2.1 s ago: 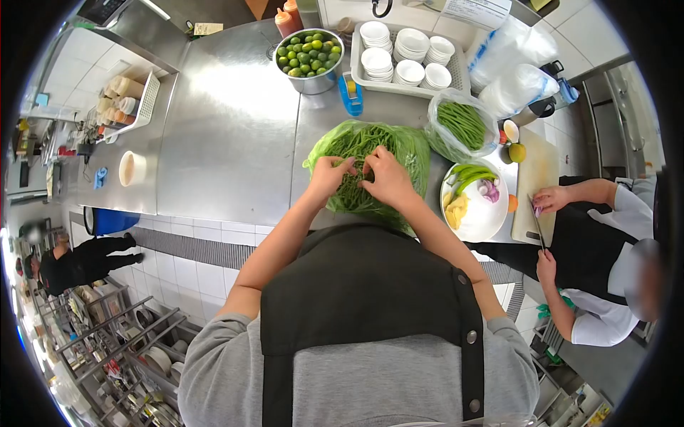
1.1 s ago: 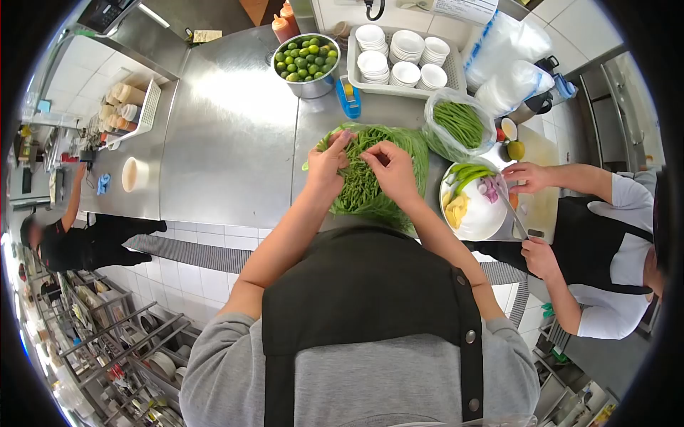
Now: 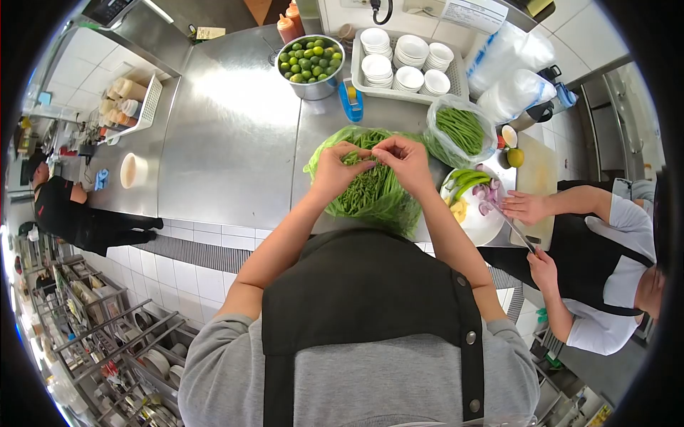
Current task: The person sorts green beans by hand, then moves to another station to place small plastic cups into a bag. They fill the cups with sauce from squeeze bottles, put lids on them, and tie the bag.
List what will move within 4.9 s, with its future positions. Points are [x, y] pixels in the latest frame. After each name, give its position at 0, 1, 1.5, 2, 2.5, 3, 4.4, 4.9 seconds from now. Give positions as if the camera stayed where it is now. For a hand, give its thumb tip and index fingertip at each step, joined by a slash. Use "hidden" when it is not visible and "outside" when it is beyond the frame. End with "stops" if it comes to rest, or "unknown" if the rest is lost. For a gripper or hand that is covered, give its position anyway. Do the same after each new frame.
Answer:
handful of green beans: [351, 156] [307, 134] [309, 144] [316, 163] [335, 168] [341, 151] [322, 151] [324, 163]
left hand: [369, 162]/[366, 153] [333, 126]/[330, 125] [327, 133]/[325, 137] [336, 147]/[328, 160] [355, 161]/[360, 166] [365, 147]/[366, 143] [348, 138]/[350, 136] [333, 149]/[337, 149]
right hand: [377, 152]/[377, 151] [363, 163]/[363, 164] [397, 139]/[397, 137] [399, 173]/[390, 173] [393, 171]/[387, 165] [369, 160]/[370, 155] [385, 163]/[373, 176] [354, 201]/[358, 197]

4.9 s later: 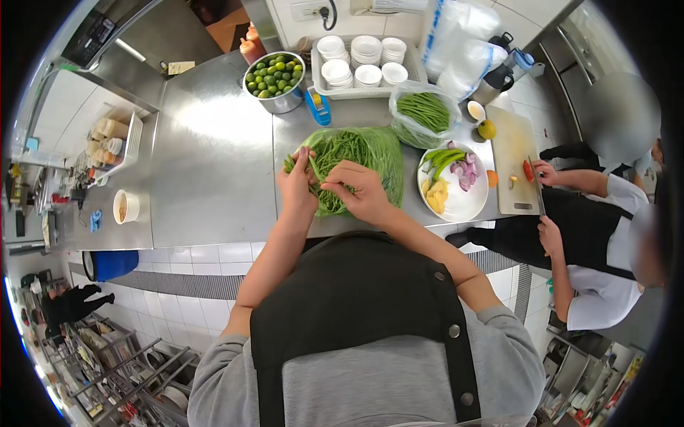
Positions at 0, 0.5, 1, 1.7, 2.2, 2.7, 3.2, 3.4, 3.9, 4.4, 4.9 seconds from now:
handful of green beans: [297, 163] [300, 157] [439, 107] hidden hidden hidden hidden hidden hidden hidden hidden
small clear plastic bag: hidden hidden hidden [482, 47] outside [167, 298] [128, 333] [119, 313] [91, 263] [68, 215] [67, 192]
left hand: [303, 149]/[308, 149] [299, 137]/[302, 138] [432, 119]/[445, 105] [357, 154]/[371, 137] [304, 200]/[306, 190] [159, 285]/[158, 282] [119, 331]/[120, 327] [118, 314]/[118, 311] [88, 259]/[91, 259] [64, 207]/[65, 203] [68, 184]/[67, 176]
right hand: [327, 188]/[330, 184] [333, 183]/[347, 183] [364, 178]/[364, 156] [494, 46]/[493, 43] [542, 59]/[548, 48] [174, 315]/[166, 312] [113, 325]/[119, 320] [102, 301]/[107, 305] [83, 244]/[84, 243] [89, 221]/[90, 219] [96, 232]/[97, 230]

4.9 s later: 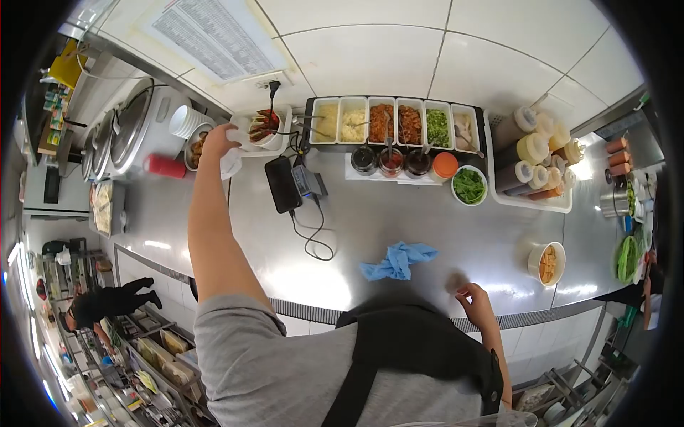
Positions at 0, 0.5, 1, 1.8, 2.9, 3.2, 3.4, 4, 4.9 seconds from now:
small clear plastic bag: [230, 163] [219, 164] [217, 161] [363, 256] [340, 208] [430, 289] [438, 292] [489, 322] [554, 281]
small clear lidded sauce cup: [237, 136] [229, 136] [215, 125] [373, 218] [319, 196] [440, 254] [457, 258] [501, 289] [562, 252]
small clear lidded sauce cup: hidden hidden hidden [409, 218] [465, 227] [439, 243] [455, 247] [507, 238] [507, 238]
small clear lidded sauce cup: hidden hidden hidden [416, 220] [469, 231] [444, 245] [459, 249] [508, 241] [508, 241]
squeeze bottle of dark sauce: [562, 182] [562, 182] [562, 182] [562, 182] [562, 182] [562, 182] [562, 182] [562, 182] [600, 238]
left hand: [238, 147]/[236, 127] [227, 145]/[225, 125] [222, 136]/[218, 115] [389, 244]/[390, 205] [334, 194]/[327, 183] [447, 275]/[455, 243] [459, 275]/[462, 249] [502, 304]/[505, 277] [562, 264]/[566, 242]
right hand: [458, 297]/[461, 292] [448, 282]/[452, 277] [450, 284]/[452, 278] [409, 238]/[411, 212] [470, 245]/[478, 227] [451, 270]/[458, 250] [468, 275]/[474, 256] [555, 217]/[562, 203] [598, 235]/[597, 227]

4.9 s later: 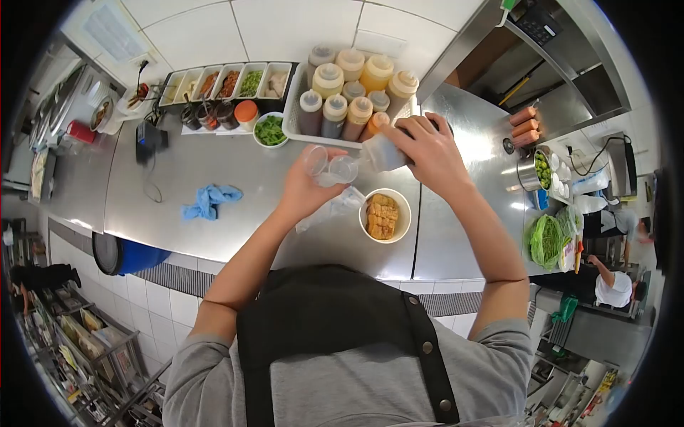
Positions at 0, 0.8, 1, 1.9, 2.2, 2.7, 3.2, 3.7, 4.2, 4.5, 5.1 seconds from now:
small clear plastic bag: [333, 207] [340, 212] [341, 212] [306, 254] [315, 250] [310, 250] [300, 247] [289, 231] [305, 224] [300, 222] [287, 235]
small clear lidded sauce cup: [342, 170] [347, 174] [349, 173] [299, 225] [301, 219] [305, 218] [306, 210] [319, 213] stops
small clear lidded sauce cup: [317, 182] [317, 182] [317, 182] [317, 182] [317, 182] [317, 182] [317, 182] [317, 182] [306, 176] [298, 179] [282, 199]
small clear lidded sauce cup: [318, 184] [318, 184] [318, 184] [318, 184] [318, 184] [318, 184] [318, 184] [318, 184] [309, 177] [303, 180] [318, 186]
squeeze bottle of dark sauce: [404, 146] [406, 137] [408, 141] [396, 120] stops
left hand: [345, 185]/[342, 156] [354, 190]/[349, 161] [356, 190]/[352, 160] [304, 235]/[301, 217] [313, 228]/[307, 208] [310, 228]/[305, 209] [315, 221]/[307, 210] [306, 207]/[298, 198] [310, 185]/[303, 173] [304, 178]/[304, 177] [292, 205]/[288, 189]
right hand: [408, 148]/[388, 128] [399, 140]/[384, 122] [400, 143]/[390, 128] [389, 132]/[404, 113] [304, 222]/[299, 204] [313, 226]/[309, 212] [317, 228]/[310, 210] [325, 190]/[322, 181] [310, 184]/[310, 183] [308, 185]/[307, 187] [357, 130]/[364, 127]

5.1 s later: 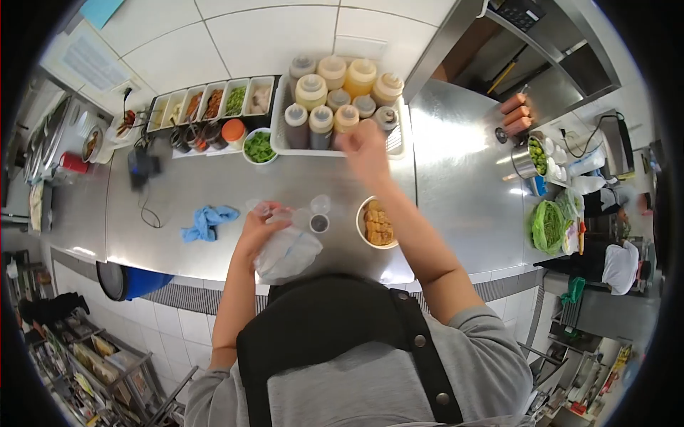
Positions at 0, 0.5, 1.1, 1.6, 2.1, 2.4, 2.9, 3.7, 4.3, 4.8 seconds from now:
small clear plastic bag: [286, 252] [296, 246] [314, 232] [313, 235] [315, 238] [291, 241] [282, 235] [293, 233] [313, 235] [318, 236]
small clear lidded sauce cup: [278, 216] [282, 204] [321, 192] [319, 197] [320, 200] [287, 207] [263, 203] stops
large squeeze bottle of brown sauce: [387, 91] [401, 86] [396, 161] [392, 152] [391, 169] [354, 187] [356, 195] [366, 186] [379, 177] [388, 170]
left hand: [288, 221]/[282, 205] [289, 213]/[292, 195] [323, 209]/[315, 181] [323, 213]/[314, 189] [323, 214]/[314, 189] [293, 221]/[279, 201] [273, 212]/[255, 197] [319, 203]/[306, 182] [318, 209]/[314, 184] [324, 208]/[321, 189]
right hand: [345, 141]/[351, 137] [398, 92]/[411, 73] [397, 165]/[363, 144] [379, 156]/[366, 146] [391, 175]/[362, 157] [366, 210]/[350, 169] [359, 222]/[353, 178] [375, 211]/[366, 170] [375, 188]/[364, 176] [383, 176]/[377, 173]

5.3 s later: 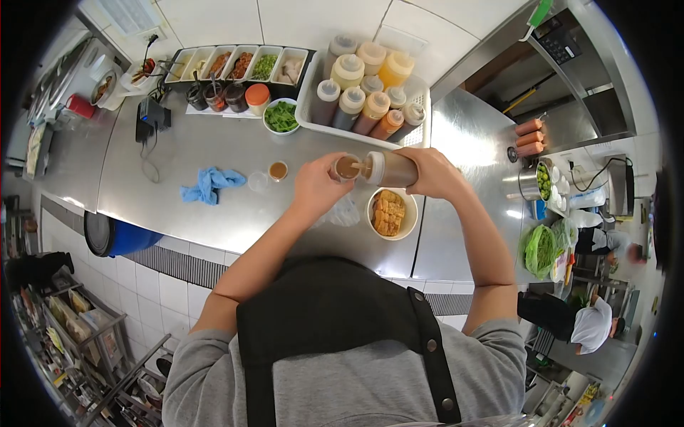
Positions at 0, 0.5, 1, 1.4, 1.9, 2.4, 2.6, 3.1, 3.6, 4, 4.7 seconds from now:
small clear plastic bag: [342, 211] [292, 245] [280, 255] [276, 255] [287, 253] [283, 249] [284, 248] [270, 216] [264, 204] [263, 215] [238, 217]
small clear lidded sauce cup: [278, 170] [278, 170] [278, 170] [278, 170] [278, 170] [278, 170] [278, 170] [279, 173] [276, 170] [297, 172] hidden
small clear lidded sauce cup: [346, 168] [299, 209] [292, 220] [294, 220] [294, 221] [290, 214] [293, 216] [295, 219] [295, 219] [295, 219] hidden
large squeeze bottle of brown sauce: [393, 169] [467, 80] [420, 88] stops
left hand: [353, 181]/[346, 156] [301, 221]/[296, 200] [289, 232]/[279, 209] [257, 228]/[268, 234] [289, 226]/[289, 215] [293, 220]/[280, 220] [284, 212]/[279, 218] [270, 179]/[270, 170] [280, 176]/[266, 172] [279, 179]/[264, 181] [222, 208]/[228, 196]
right hand: [410, 187]/[397, 156] [452, 76]/[476, 66] [421, 88]/[447, 74] [302, 229]/[290, 206] [302, 231]/[293, 213] [296, 223]/[294, 212] [297, 223]/[288, 201] [280, 182]/[275, 160] [280, 175]/[281, 170] [301, 178]/[296, 163] [292, 225]/[290, 215]

